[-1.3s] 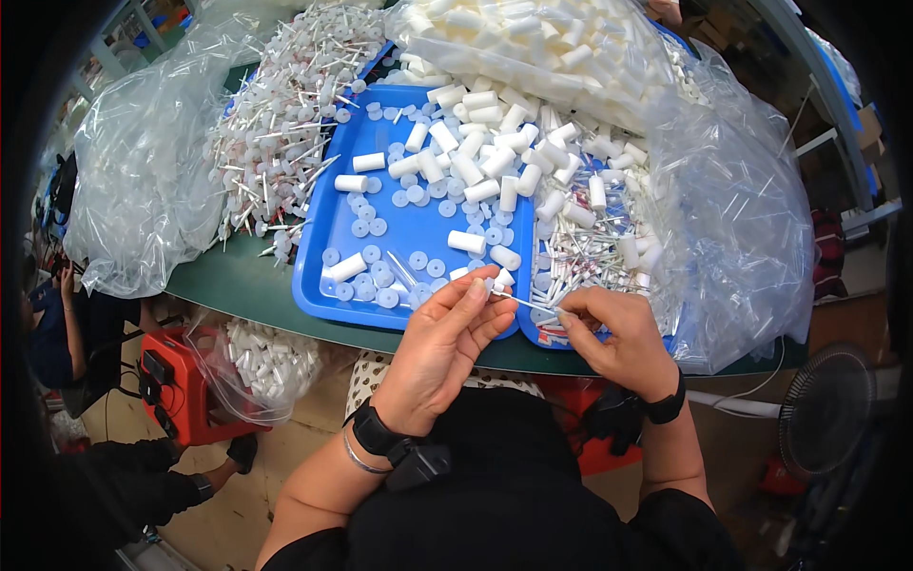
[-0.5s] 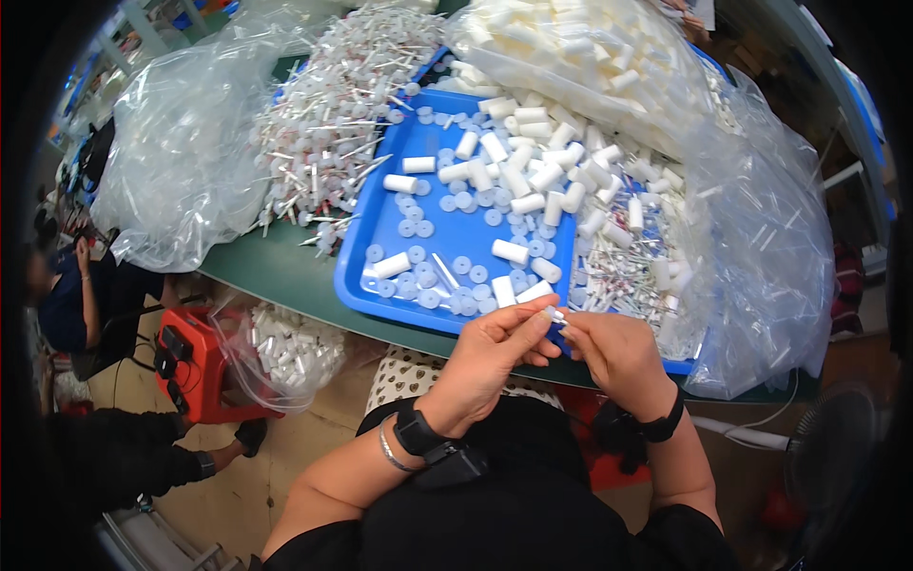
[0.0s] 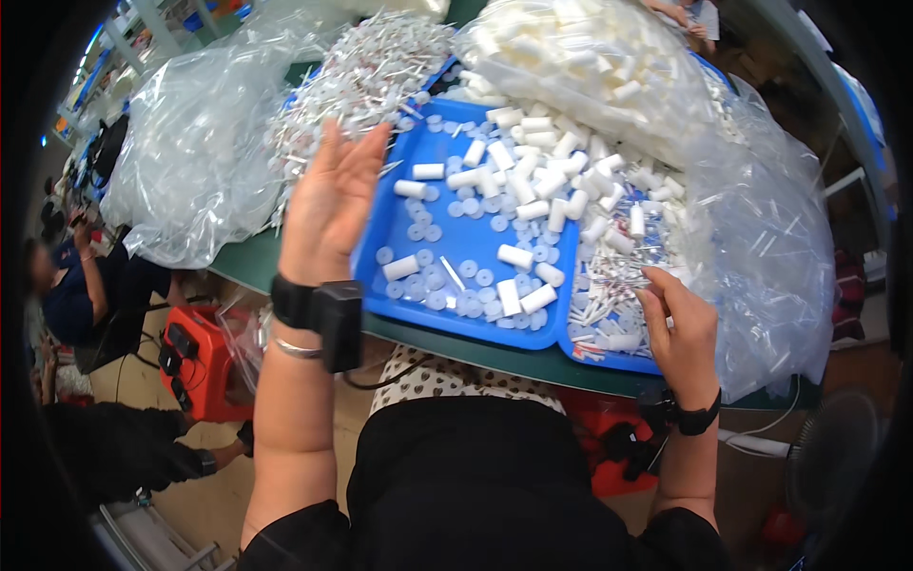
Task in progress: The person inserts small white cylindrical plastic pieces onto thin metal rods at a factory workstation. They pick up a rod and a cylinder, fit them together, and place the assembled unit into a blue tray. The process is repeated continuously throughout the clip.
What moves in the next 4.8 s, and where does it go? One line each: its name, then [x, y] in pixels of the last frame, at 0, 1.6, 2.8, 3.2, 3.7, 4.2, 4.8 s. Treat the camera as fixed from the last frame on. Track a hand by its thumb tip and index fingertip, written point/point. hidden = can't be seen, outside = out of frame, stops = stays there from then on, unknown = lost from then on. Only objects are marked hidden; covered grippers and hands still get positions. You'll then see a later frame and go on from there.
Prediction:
translucent round plastic cap: hidden [544, 318] [556, 324] [525, 301] [529, 301] [528, 294] [547, 310]
thin white rod: hidden [608, 313] [564, 329] [547, 328] [553, 315] [559, 308] [565, 317]
left hand: [335, 121]/[371, 128] [530, 302]/[547, 304] [546, 322]/[564, 321] [511, 294]/[532, 297] [518, 294]/[537, 291] [515, 287]/[532, 282] [540, 312]/[553, 296]
right hand: [643, 297]/[648, 276] [594, 321]/[585, 307] [564, 339]/[568, 328] [623, 302]/[626, 299] [618, 303]/[620, 300] [596, 332]/[600, 326] [581, 321]/[575, 330]

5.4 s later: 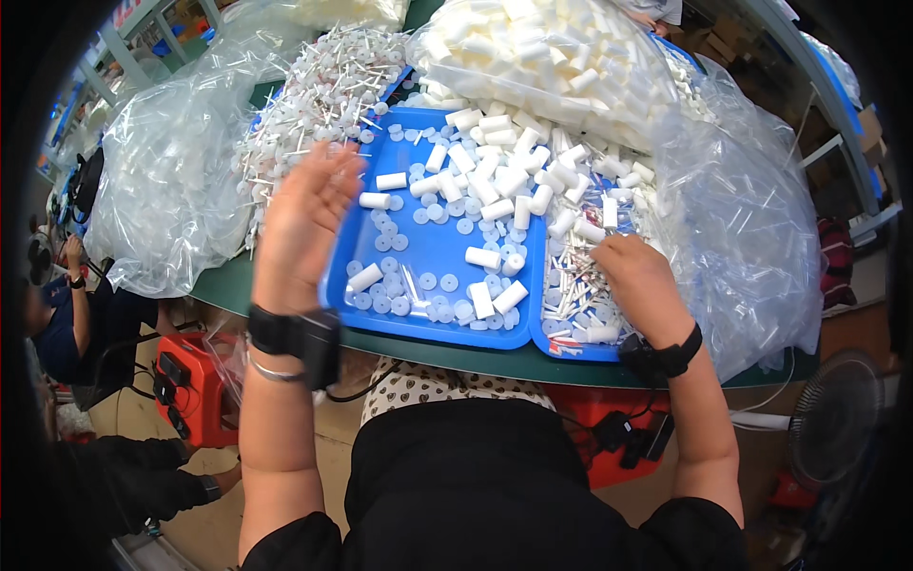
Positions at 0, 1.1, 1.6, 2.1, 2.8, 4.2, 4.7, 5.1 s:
translucent round plastic cap: hidden hidden [514, 314] [515, 312] [517, 317] [493, 302] [483, 288] [500, 292]
thin white rod: hidden [606, 287] [588, 292] [581, 309] [539, 325] [524, 311] [517, 293] [532, 299]
left hand: [318, 154]/[336, 145] [474, 273]/[485, 270] [492, 300]/[522, 300] [491, 301]/[520, 299] [498, 308]/[521, 298] [479, 293]/[497, 293] [468, 283]/[487, 279] [486, 284]/[502, 281]
right hand: [612, 266]/[605, 257] [595, 292]/[585, 277] [572, 299]/[565, 284] [563, 316]/[555, 301] [544, 329]/[540, 312] [589, 289]/[587, 288] [582, 294]/[580, 279] [564, 311]/[572, 301]

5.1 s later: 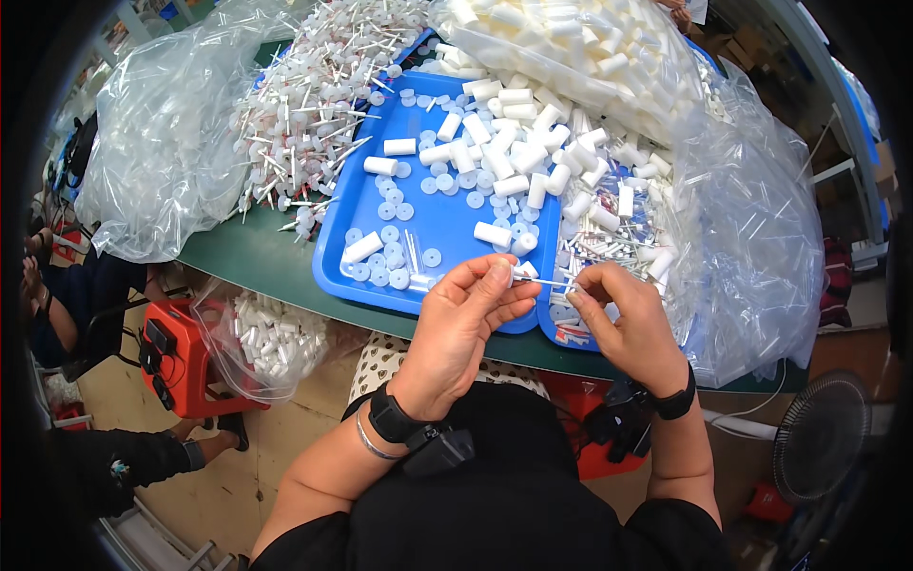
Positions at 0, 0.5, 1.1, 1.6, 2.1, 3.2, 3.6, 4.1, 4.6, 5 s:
translucent round plastic cap: [511, 273] [503, 272] [526, 289] [537, 294] hidden hidden hidden hidden hidden hidden
translucent round plastic cap: hidden hidden hidden hidden hidden hidden [525, 253] [524, 244] [577, 277] [549, 282]
thin white rod: hidden hidden hidden hidden hidden [629, 242] hidden hidden hidden [578, 299]
left hand: [497, 263]/[513, 261] [487, 265]/[503, 263] [510, 285]/[531, 280] [523, 288]/[543, 289] [375, 128]/[393, 118] [494, 261]/[485, 256] [518, 244]/[530, 243] [539, 256]/[553, 256] [559, 269]/[581, 263] [531, 270]/[554, 266]
right hand: [576, 298]/[585, 289] [574, 298]/[580, 289] [550, 306]/[553, 292] [552, 308]/[549, 297] [629, 268]/[631, 247] [618, 240]/[618, 237] [649, 224]/[641, 206] [659, 234]/[651, 221] [631, 295]/[632, 292] [594, 310]/[603, 306]

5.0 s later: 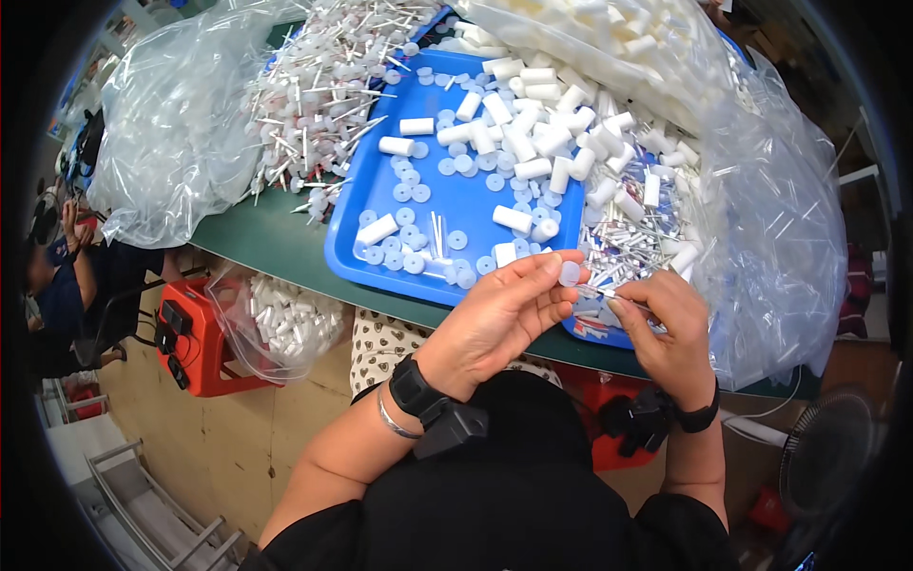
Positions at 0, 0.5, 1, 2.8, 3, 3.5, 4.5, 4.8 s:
translucent round plastic cap: [569, 273] [564, 275] [556, 271] [553, 262] [532, 250] [531, 245] [544, 241] [524, 231]
thin white rod: [599, 293] [610, 287] [604, 284] [583, 291] [563, 273] [562, 265] [579, 262] [560, 250]
left hand: [550, 260]/[575, 256] [552, 265]/[570, 259] [540, 257]/[562, 255] [538, 260]/[561, 264] [516, 239]/[537, 243] [513, 239]/[535, 238] [533, 237]/[555, 240] [508, 229]/[523, 212]
right hand: [615, 305]/[625, 301] [617, 299]/[627, 295] [612, 295]/[621, 285] [616, 268]/[608, 269] [612, 280]/[609, 275] [603, 288]/[606, 285] [611, 284]/[615, 282] [601, 272]/[607, 267]

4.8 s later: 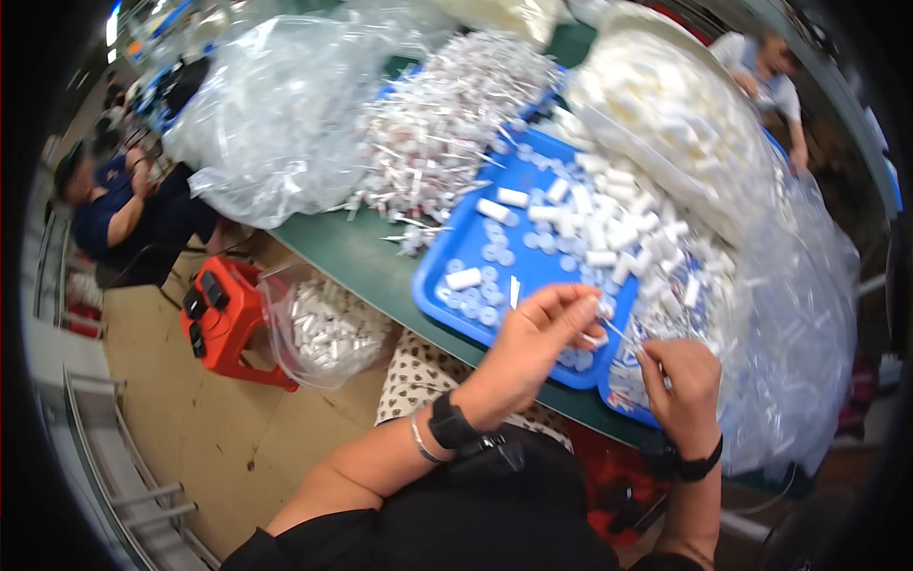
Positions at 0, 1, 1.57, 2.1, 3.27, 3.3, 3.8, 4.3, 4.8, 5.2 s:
translucent round plastic cap: [596, 310] [586, 294] [608, 337] [602, 321] hidden hidden hidden hidden hidden hidden
thin white rod: hidden hidden hidden hidden [660, 340] [658, 339] [626, 354] stops
left hand: [587, 305]/[597, 294] [576, 285]/[590, 287] [600, 334]/[609, 325] [583, 307]/[595, 302] [566, 319]/[574, 304] [568, 314]/[574, 298] [583, 321]/[596, 319] [585, 330]/[595, 324] [588, 333]/[600, 328] [592, 331]/[603, 330]
right hand: [645, 355]/[651, 352] [633, 346]/[641, 340] [623, 352]/[617, 356] [616, 362]/[627, 332] [665, 350]/[670, 344] [665, 349]/[672, 342] [635, 366]/[644, 361] [632, 371]/[641, 360] [631, 369]/[631, 380] [627, 371]/[638, 373]

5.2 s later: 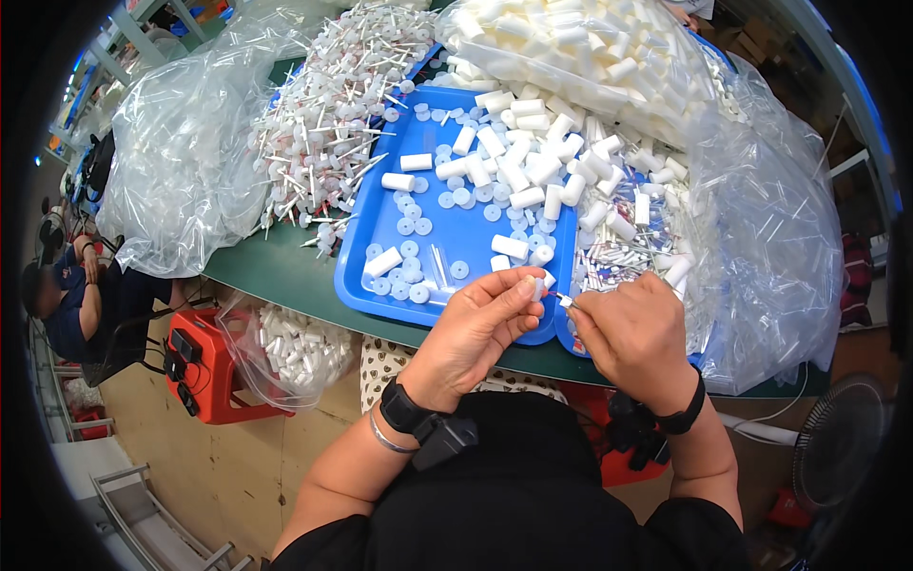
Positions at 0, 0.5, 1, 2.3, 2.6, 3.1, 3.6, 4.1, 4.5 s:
translucent round plastic cap: [538, 288] [555, 298] [517, 270] [468, 263] [495, 269] [524, 281] hidden hidden hidden
thin white rod: [568, 301] [565, 301] [546, 292] [506, 276] [515, 280] [534, 291] hidden hidden hidden
left hand: [524, 280]/[541, 274] [540, 297]/[562, 295] [501, 263]/[518, 259] [446, 259]/[472, 247] [477, 274]/[497, 258] [511, 286]/[527, 268] [419, 183]/[411, 153] [503, 287]/[501, 264] [494, 286]/[495, 276]
right hand: [577, 313]/[590, 313] [567, 313]/[567, 314] [604, 287]/[598, 280] [544, 293]/[545, 281] [539, 293]/[540, 282] [535, 314]/[535, 283] [629, 275]/[630, 262] [611, 261]/[610, 259] [638, 253]/[632, 234]

